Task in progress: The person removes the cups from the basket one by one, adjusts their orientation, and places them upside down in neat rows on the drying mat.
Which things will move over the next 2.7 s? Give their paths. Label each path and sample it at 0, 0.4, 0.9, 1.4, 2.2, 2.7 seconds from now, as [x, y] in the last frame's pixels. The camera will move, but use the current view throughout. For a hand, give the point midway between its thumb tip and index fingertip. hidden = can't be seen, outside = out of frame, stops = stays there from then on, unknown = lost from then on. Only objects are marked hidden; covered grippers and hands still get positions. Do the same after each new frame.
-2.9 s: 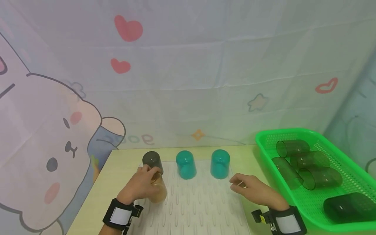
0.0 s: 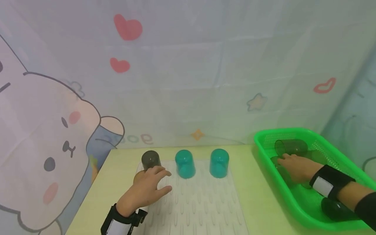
pink translucent cup: [284, 171] [284, 171] [286, 170] [292, 173] [293, 161] [277, 163]
left hand: [178, 177] [179, 178] [180, 178] [180, 179] [182, 182] [184, 183]
right hand: [282, 165] [282, 166] [284, 160] [289, 160] [300, 152] [286, 152]

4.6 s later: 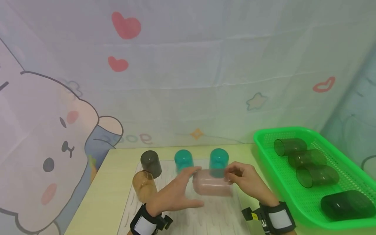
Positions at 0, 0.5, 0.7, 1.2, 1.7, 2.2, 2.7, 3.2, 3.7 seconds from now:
pink translucent cup: [213, 183] [210, 184] [209, 185] [202, 189] [195, 190] [188, 191] [184, 189] stops
left hand: [206, 179] [209, 178] [208, 178] [203, 179] [197, 178] [194, 178] [193, 175] stops
right hand: [226, 170] [223, 171] [223, 171] [223, 174] [228, 171] [234, 170] [236, 172] stops

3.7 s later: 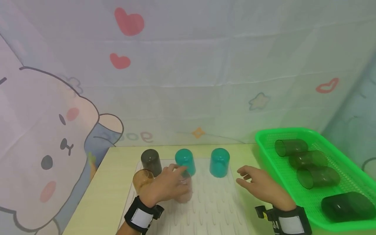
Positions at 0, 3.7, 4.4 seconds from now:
large dark gray cup: [348, 207] hidden [307, 169]
left hand: [194, 172] [183, 176] [186, 176]

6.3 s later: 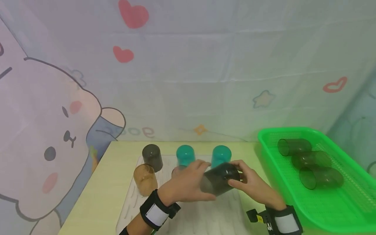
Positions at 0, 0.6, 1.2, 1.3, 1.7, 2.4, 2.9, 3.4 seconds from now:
left hand: [216, 175] [220, 174] [221, 175] [221, 176] [227, 180] [227, 176] [227, 175] [224, 172]
right hand: [229, 168] [228, 166] [232, 166] [236, 163] [246, 161] [247, 165] [245, 165] [244, 168]

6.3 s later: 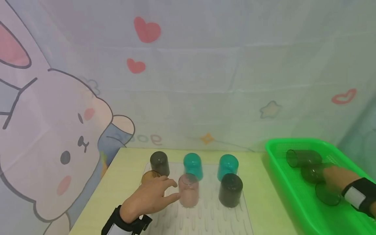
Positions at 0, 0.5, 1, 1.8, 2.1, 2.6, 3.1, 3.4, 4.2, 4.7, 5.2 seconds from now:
pink translucent cup: hidden hidden [336, 190] [292, 179] [272, 182] [236, 194] [216, 190] [214, 191] [203, 202] [186, 214] [165, 220]
left hand: [185, 185] [187, 186] [188, 183] [193, 183] [197, 184] [205, 185] [212, 178] [215, 182] [205, 190] [192, 200] [174, 206]

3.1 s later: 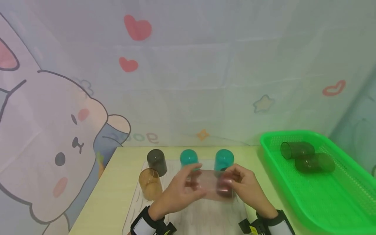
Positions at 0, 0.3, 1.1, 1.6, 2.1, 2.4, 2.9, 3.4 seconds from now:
pink translucent cup: [212, 185] [210, 186] [200, 197] [184, 210] [163, 216] [151, 216] [147, 216] [146, 215]
left hand: [208, 173] [211, 177] [202, 185] [190, 196] [172, 202] [164, 202] [158, 202] [161, 200]
right hand: [225, 173] [225, 174] [230, 172] [237, 169] [243, 165] [246, 165] stops

